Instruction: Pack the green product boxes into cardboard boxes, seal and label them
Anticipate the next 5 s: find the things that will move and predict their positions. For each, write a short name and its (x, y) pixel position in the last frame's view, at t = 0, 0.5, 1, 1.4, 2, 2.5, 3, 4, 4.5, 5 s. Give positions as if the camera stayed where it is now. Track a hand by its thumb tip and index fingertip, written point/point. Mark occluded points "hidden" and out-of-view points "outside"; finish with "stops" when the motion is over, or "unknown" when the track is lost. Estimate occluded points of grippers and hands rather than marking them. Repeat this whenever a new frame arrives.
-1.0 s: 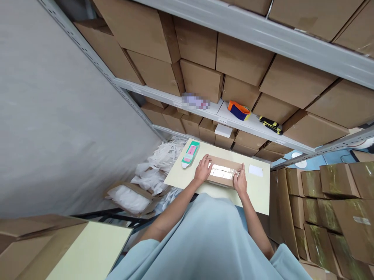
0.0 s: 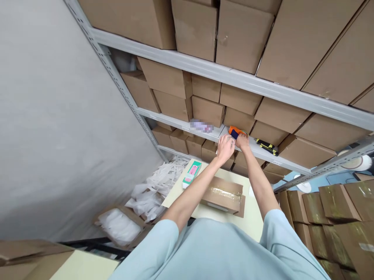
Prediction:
orange and blue tape dispenser: (236, 134) (235, 144) (226, 172) (224, 182) (233, 194) (235, 196) (229, 199) (221, 186) (221, 189) (235, 193)
left hand: (233, 143)/(234, 144) (223, 162)/(224, 160) (215, 185)/(216, 183) (208, 178)/(209, 168) (213, 190)/(217, 189) (211, 197)/(216, 198) (203, 182)/(201, 185) (205, 184)/(204, 187) (205, 186)/(205, 187) (208, 188)/(207, 188)
right hand: (237, 139)/(239, 135) (232, 152)/(234, 150) (218, 182)/(215, 176) (216, 195)/(217, 188) (232, 200)/(228, 202) (235, 200)/(231, 203) (231, 206)/(235, 207) (216, 187)/(227, 193) (215, 190)/(225, 194) (233, 196)/(240, 201)

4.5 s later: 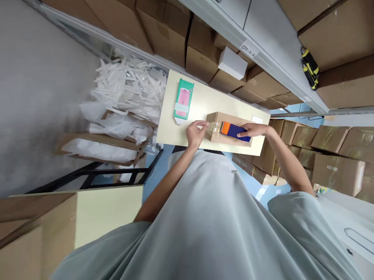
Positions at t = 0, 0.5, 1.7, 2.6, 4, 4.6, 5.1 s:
small cardboard shipping box: (228, 130) (228, 130) (228, 130) (260, 136) (234, 130) (241, 125) (228, 124)
orange and blue tape dispenser: (235, 131) (253, 138) (263, 139) (279, 105) (287, 41) stops
left hand: (210, 124)/(207, 123) (214, 126)/(212, 126) (214, 126)/(213, 125) (275, 115)/(278, 105) (228, 129)/(216, 123) (220, 130)/(215, 122) (208, 127)/(205, 122)
right hand: (235, 140)/(242, 139) (257, 147)/(258, 146) (265, 145)/(265, 146) (282, 116)/(279, 111) (245, 135)/(246, 128) (268, 137)/(259, 131) (247, 132)/(245, 130)

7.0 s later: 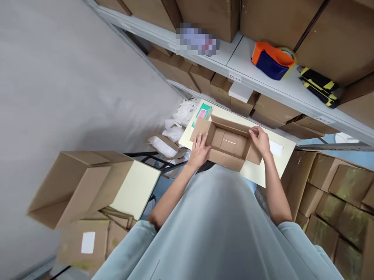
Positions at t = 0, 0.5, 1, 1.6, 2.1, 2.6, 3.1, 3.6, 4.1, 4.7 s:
small cardboard shipping box: (228, 143) (217, 145) (113, 196) (85, 221) (69, 224) (70, 224) (78, 221) stops
left hand: (209, 155)/(212, 149) (200, 157)/(204, 157) (120, 217)/(124, 213) (83, 237)/(85, 230) (49, 232)/(52, 226) (50, 232)/(53, 226) (54, 230)/(53, 225) stops
right hand: (249, 130)/(251, 132) (244, 132)/(251, 140) (101, 174)/(119, 171) (65, 195)/(80, 188) (24, 213)/(32, 206) (56, 209)/(63, 206) (67, 213)/(71, 209) (95, 181)/(97, 175) unknown

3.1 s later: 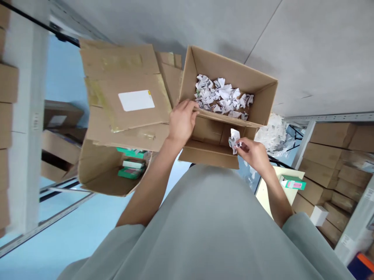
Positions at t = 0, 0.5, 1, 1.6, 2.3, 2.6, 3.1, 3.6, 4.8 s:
small cardboard shipping box: (213, 140) (214, 139) (214, 140) (214, 139) (214, 138) (215, 138) (216, 139) (218, 140) (288, 229)
crumpled paper ball: (234, 141) (229, 132) (229, 132) (229, 132) (229, 132) (229, 132) (229, 132) (233, 141) (282, 229)
crumpled paper ball: hidden hidden hidden (220, 132) (218, 130) (218, 130) (218, 130) (223, 139) (283, 221)
crumpled paper ball: hidden hidden hidden hidden (235, 91) (250, 99) (204, 129) (205, 136) (285, 209)
left hand: (196, 113)/(200, 110) (195, 113)/(198, 110) (195, 114)/(198, 112) (196, 113)/(199, 111) (195, 113)/(199, 110) (196, 113)/(199, 110) (201, 116)/(199, 100) (184, 147)/(182, 144) (295, 217)/(295, 217)
right hand: (236, 147)/(235, 144) (237, 118)/(239, 113) unknown

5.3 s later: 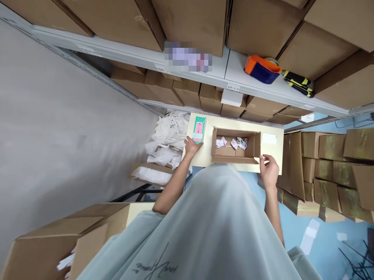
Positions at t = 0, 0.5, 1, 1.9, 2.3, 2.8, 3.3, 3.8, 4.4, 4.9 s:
small cardboard shipping box: (236, 145) (234, 146) (243, 147) (243, 147) (243, 147) (243, 143) (185, 194) outside outside outside
green and pink product box: (199, 129) (201, 126) (232, 136) (232, 141) (233, 139) (235, 146) (198, 176) (123, 261) (135, 250) (135, 250)
crumpled paper ball: (243, 143) (243, 143) (243, 143) (243, 143) (243, 143) (243, 143) (208, 156) (113, 247) (103, 258) (103, 258)
crumpled paper ball: (234, 143) (234, 143) (234, 143) (234, 143) (234, 143) (234, 143) (199, 160) (109, 258) (101, 272) (101, 272)
crumpled paper ball: (221, 142) (221, 142) (221, 142) (221, 142) (221, 142) (221, 142) (184, 166) (103, 278) outside outside
left hand: (204, 143)/(189, 137) (204, 139)/(198, 134) (211, 148)/(216, 128) (224, 140)/(225, 137) (224, 144)/(225, 138) (215, 149)/(214, 149) (165, 198)/(166, 196) outside outside outside
right hand: (261, 155)/(261, 156) (259, 160)/(258, 163) (259, 152)/(265, 134) (244, 140)/(242, 137) (247, 142)/(242, 139) (259, 150)/(259, 150) (225, 171)/(226, 172) (111, 260)/(120, 254) outside/(82, 269) (89, 233)/(88, 228)

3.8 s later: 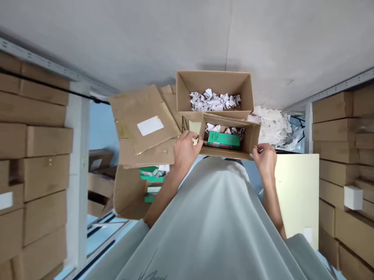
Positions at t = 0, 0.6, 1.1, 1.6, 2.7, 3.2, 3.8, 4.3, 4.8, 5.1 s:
small cardboard shipping box: (228, 136) (206, 128) (209, 124) (209, 128) (208, 128) (207, 132) (206, 132) (257, 157) (359, 224) (366, 231)
green and pink product box: (223, 139) (213, 138) (213, 138) (213, 138) (213, 138) (213, 138) (213, 138) (238, 156) (315, 199) (324, 208)
crumpled paper ball: (237, 132) (223, 124) (223, 124) (223, 124) (223, 124) (223, 125) (223, 126) (256, 150) (333, 209) (337, 219)
crumpled paper ball: (228, 131) (215, 125) (215, 125) (215, 125) (215, 125) (214, 125) (214, 126) (250, 149) (333, 203) (338, 213)
crumpled paper ball: (213, 128) (201, 126) (201, 126) (201, 126) (201, 126) (201, 126) (199, 128) (235, 143) (324, 188) (332, 198)
crumpled paper ball: hidden hidden (234, 97) (234, 95) (221, 136) (221, 136) (220, 136) (244, 155) (319, 202) (326, 211)
crumpled paper ball: hidden hidden hidden hidden (208, 96) (213, 126) (205, 136) (240, 155) (324, 201) (329, 207)
left hand: (199, 139)/(199, 140) (188, 131)/(180, 113) (191, 120)/(195, 109) (191, 120)/(195, 109) (191, 120)/(195, 109) (194, 118)/(192, 102) (186, 142)/(180, 141) (219, 150)/(216, 150) (318, 185)/(316, 184) (329, 189)/(327, 187)
right hand: (257, 148)/(256, 150) (240, 121)/(242, 126) (234, 109)/(234, 105) (234, 93)/(234, 91) (204, 104)/(207, 101) (219, 130)/(217, 128) (242, 139)/(244, 139) (271, 171)/(268, 170) (335, 235)/(330, 231) (336, 242)/(331, 238)

